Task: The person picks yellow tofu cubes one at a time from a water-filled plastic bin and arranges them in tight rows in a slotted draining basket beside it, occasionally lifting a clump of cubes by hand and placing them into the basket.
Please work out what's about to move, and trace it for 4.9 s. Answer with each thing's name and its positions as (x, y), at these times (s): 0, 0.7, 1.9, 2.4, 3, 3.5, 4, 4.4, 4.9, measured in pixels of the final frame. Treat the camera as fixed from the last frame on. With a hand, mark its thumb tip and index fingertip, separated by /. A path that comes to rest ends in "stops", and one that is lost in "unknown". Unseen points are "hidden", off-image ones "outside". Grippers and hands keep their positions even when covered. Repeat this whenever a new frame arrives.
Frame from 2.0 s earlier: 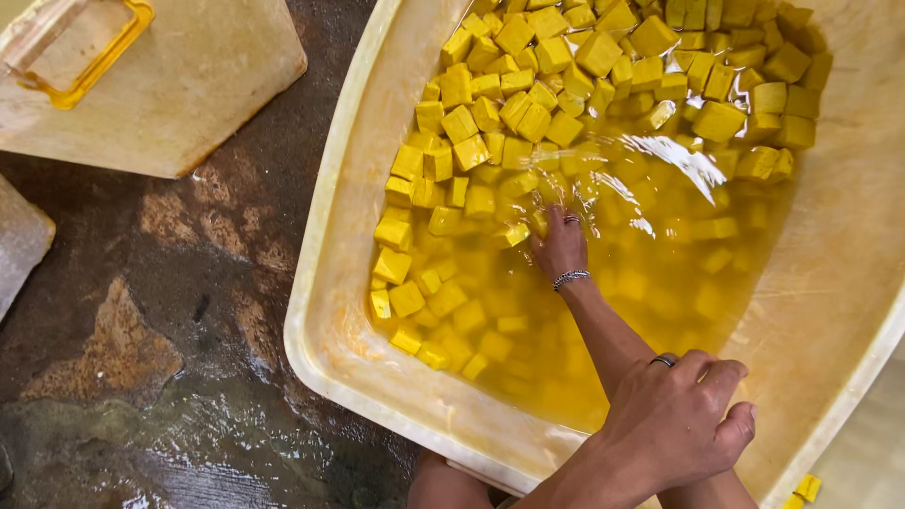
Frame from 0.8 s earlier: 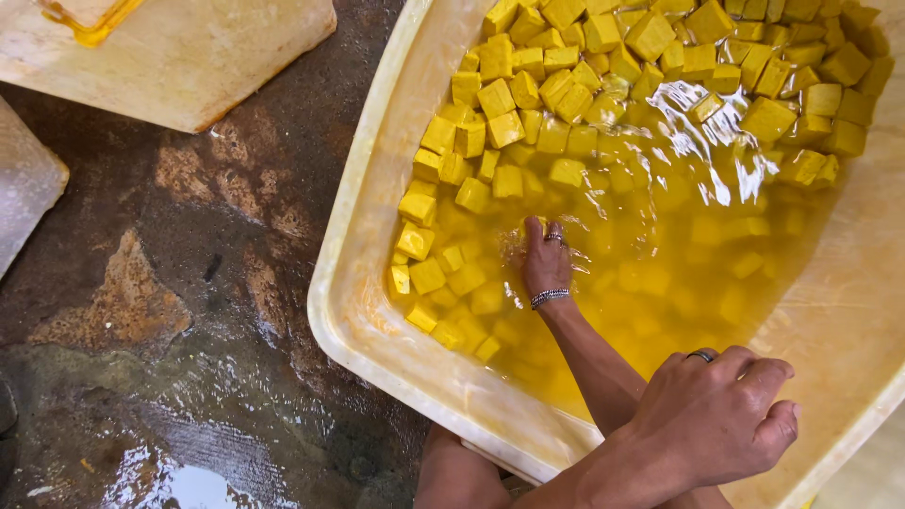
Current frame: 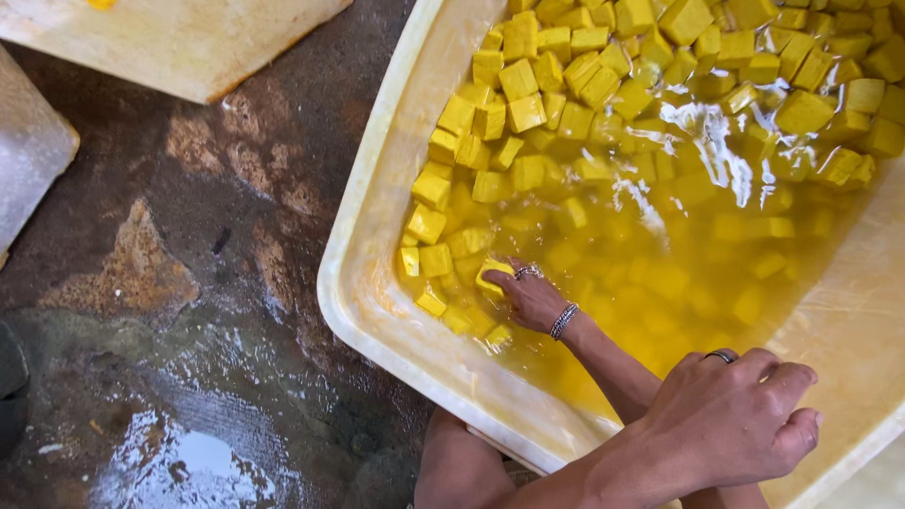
stack of yellow tofu cubes: (495, 276) (464, 260) (453, 253) (747, 393) (860, 498) (776, 465) (797, 468) (770, 462) (763, 460)
left hand: (805, 419)/(790, 390) (816, 417)/(805, 381) (803, 404)/(790, 363) (657, 486)/(663, 452) (853, 466)/(849, 408) (847, 461)/(849, 403) (843, 458)/(835, 400) (845, 457)/(841, 401) (851, 459)/(847, 403)
right hand: (509, 311)/(486, 274) (460, 289)/(459, 249) (439, 280)/(461, 212) (761, 461)/(764, 321) outside/(888, 476) (788, 483)/(763, 458) (769, 469)/(769, 445) (783, 472)/(784, 448) (775, 494)/(778, 474)

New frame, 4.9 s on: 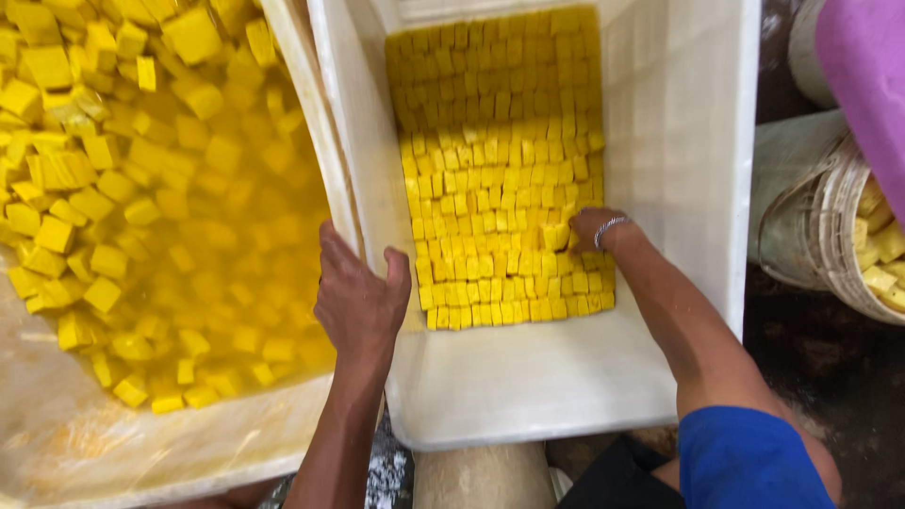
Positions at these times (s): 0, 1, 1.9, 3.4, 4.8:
stack of yellow tofu cubes: hidden hidden outside (243, 113) (190, 132)
left hand: (388, 250)/(321, 222) (398, 235)/(345, 209) (355, 341)/(350, 313) (329, 343)/(324, 301) (244, 314)/(249, 284)
right hand: (578, 257)/(578, 235) (474, 191)/(467, 184) (287, 44)/(277, 31) (259, 135)/(227, 103) (197, 157)/(180, 98)

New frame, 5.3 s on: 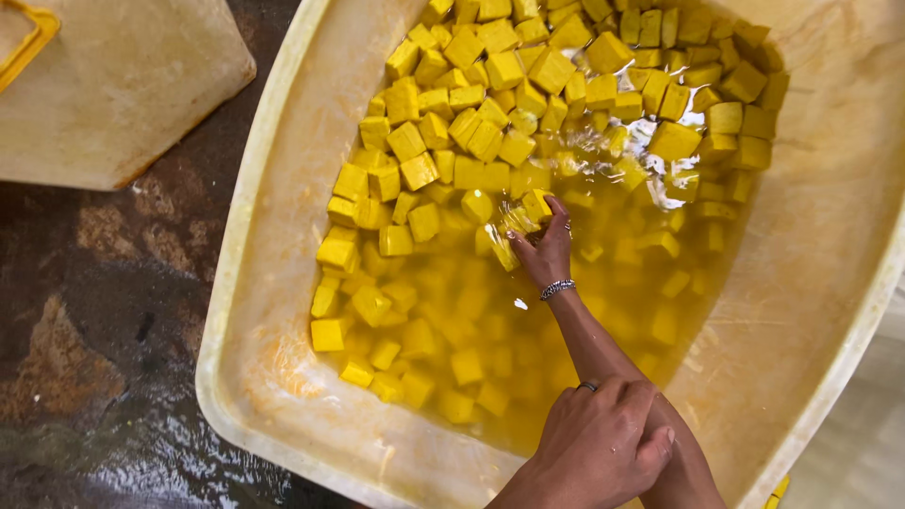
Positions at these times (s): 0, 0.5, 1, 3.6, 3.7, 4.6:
stack of yellow tofu cubes: (525, 216) (521, 235) (477, 273) hidden outside outside
left hand: (663, 439)/(642, 397) (660, 422)/(644, 386) (661, 419)/(645, 386) unknown
right hand: (509, 229)/(546, 190) (499, 255)/(533, 219) (478, 292)/(471, 256) unknown

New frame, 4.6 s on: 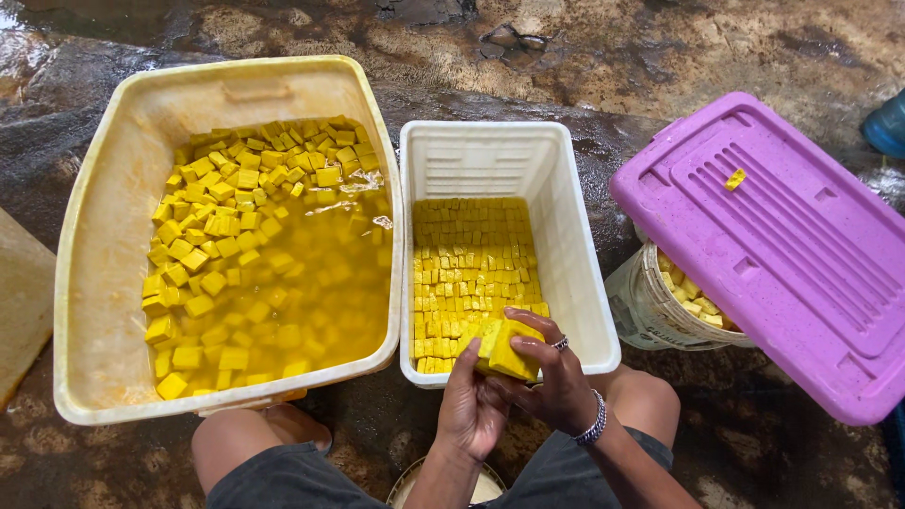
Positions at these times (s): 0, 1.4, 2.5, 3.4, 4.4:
stack of yellow tofu cubes: (502, 348) (528, 349) (484, 295) (472, 321) hidden
left hand: (470, 343)/(489, 329) (484, 350)/(508, 346) (426, 286)/(407, 257) (424, 290)/(404, 263) (336, 301)/(333, 296)
right hand: (502, 377)/(525, 340) (513, 369)/(556, 333) (490, 308)/(480, 285) (458, 326)/(462, 316) (358, 215)/(353, 210)

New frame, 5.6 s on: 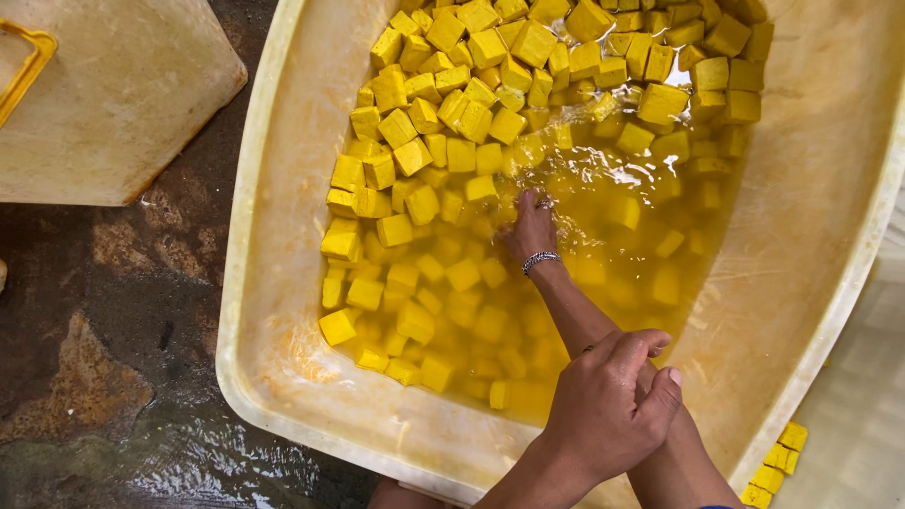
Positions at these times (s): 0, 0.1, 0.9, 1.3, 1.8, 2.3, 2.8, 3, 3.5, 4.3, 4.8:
stack of yellow tofu cubes: hidden (516, 207) (504, 195) (494, 256) (496, 245) (479, 253) (460, 256) (456, 254) (472, 243) (466, 241) (454, 248)
left hand: (672, 373)/(660, 338) (674, 373)/(664, 338) (680, 367)/(669, 339) (702, 388)/(690, 355) (711, 397)/(698, 365) (714, 403)/(700, 370) (708, 415)/(693, 379) (709, 417)/(694, 381) (710, 422)/(694, 382) (713, 431)/(698, 390) (419, 289)/(407, 269)
right hand: (503, 226)/(521, 199) (507, 218)/(526, 192) (492, 218)/(510, 181) (506, 288)/(490, 253) (506, 276)/(492, 239) (470, 280)/(480, 240) (458, 284)/(451, 248) (459, 281)/(453, 245) (463, 268)/(481, 221) (465, 269)/(463, 222) (447, 271)/(482, 216)

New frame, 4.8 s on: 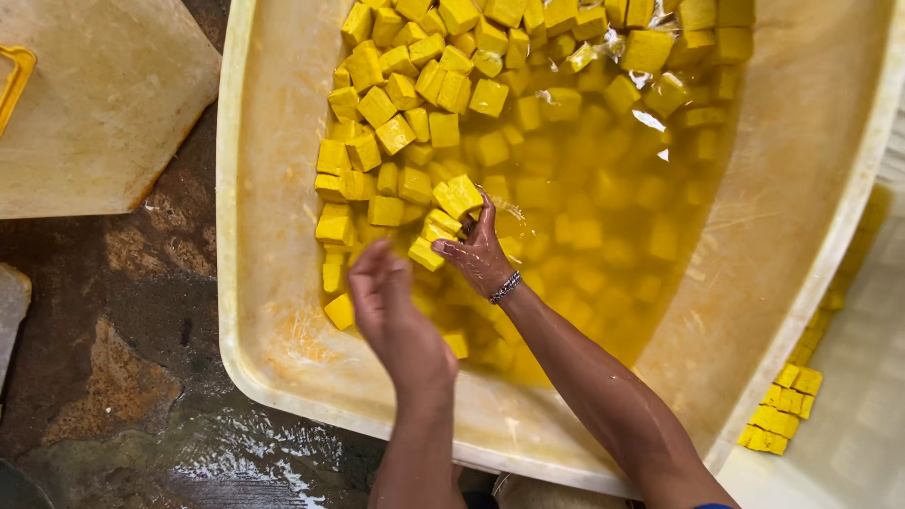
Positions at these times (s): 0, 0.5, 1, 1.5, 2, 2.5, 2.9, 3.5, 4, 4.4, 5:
stack of yellow tofu cubes: (445, 219) (641, 335) outside outside outside (796, 361) (681, 332) (667, 335) (705, 348) stops
single yellow tofu cube: hidden hidden hidden hidden hidden (746, 482) outside (547, 302) (467, 309) (496, 324) outside
left hand: (404, 259)/(392, 241) (540, 310)/(552, 276) (806, 444)/(816, 421) outside outside/(864, 507) (735, 502)/(756, 467) outside/(769, 496) (562, 313)/(546, 300) (485, 320)/(465, 302) (512, 337)/(497, 310) (812, 468)/(804, 445)
right hand: (439, 242)/(472, 184) (570, 345)/(662, 303) (820, 503)/outside outside outside (735, 364)/(774, 326) (672, 340)/(646, 319) (652, 362)/(635, 326) (679, 345)/(677, 305) (778, 350)/(776, 324) outside

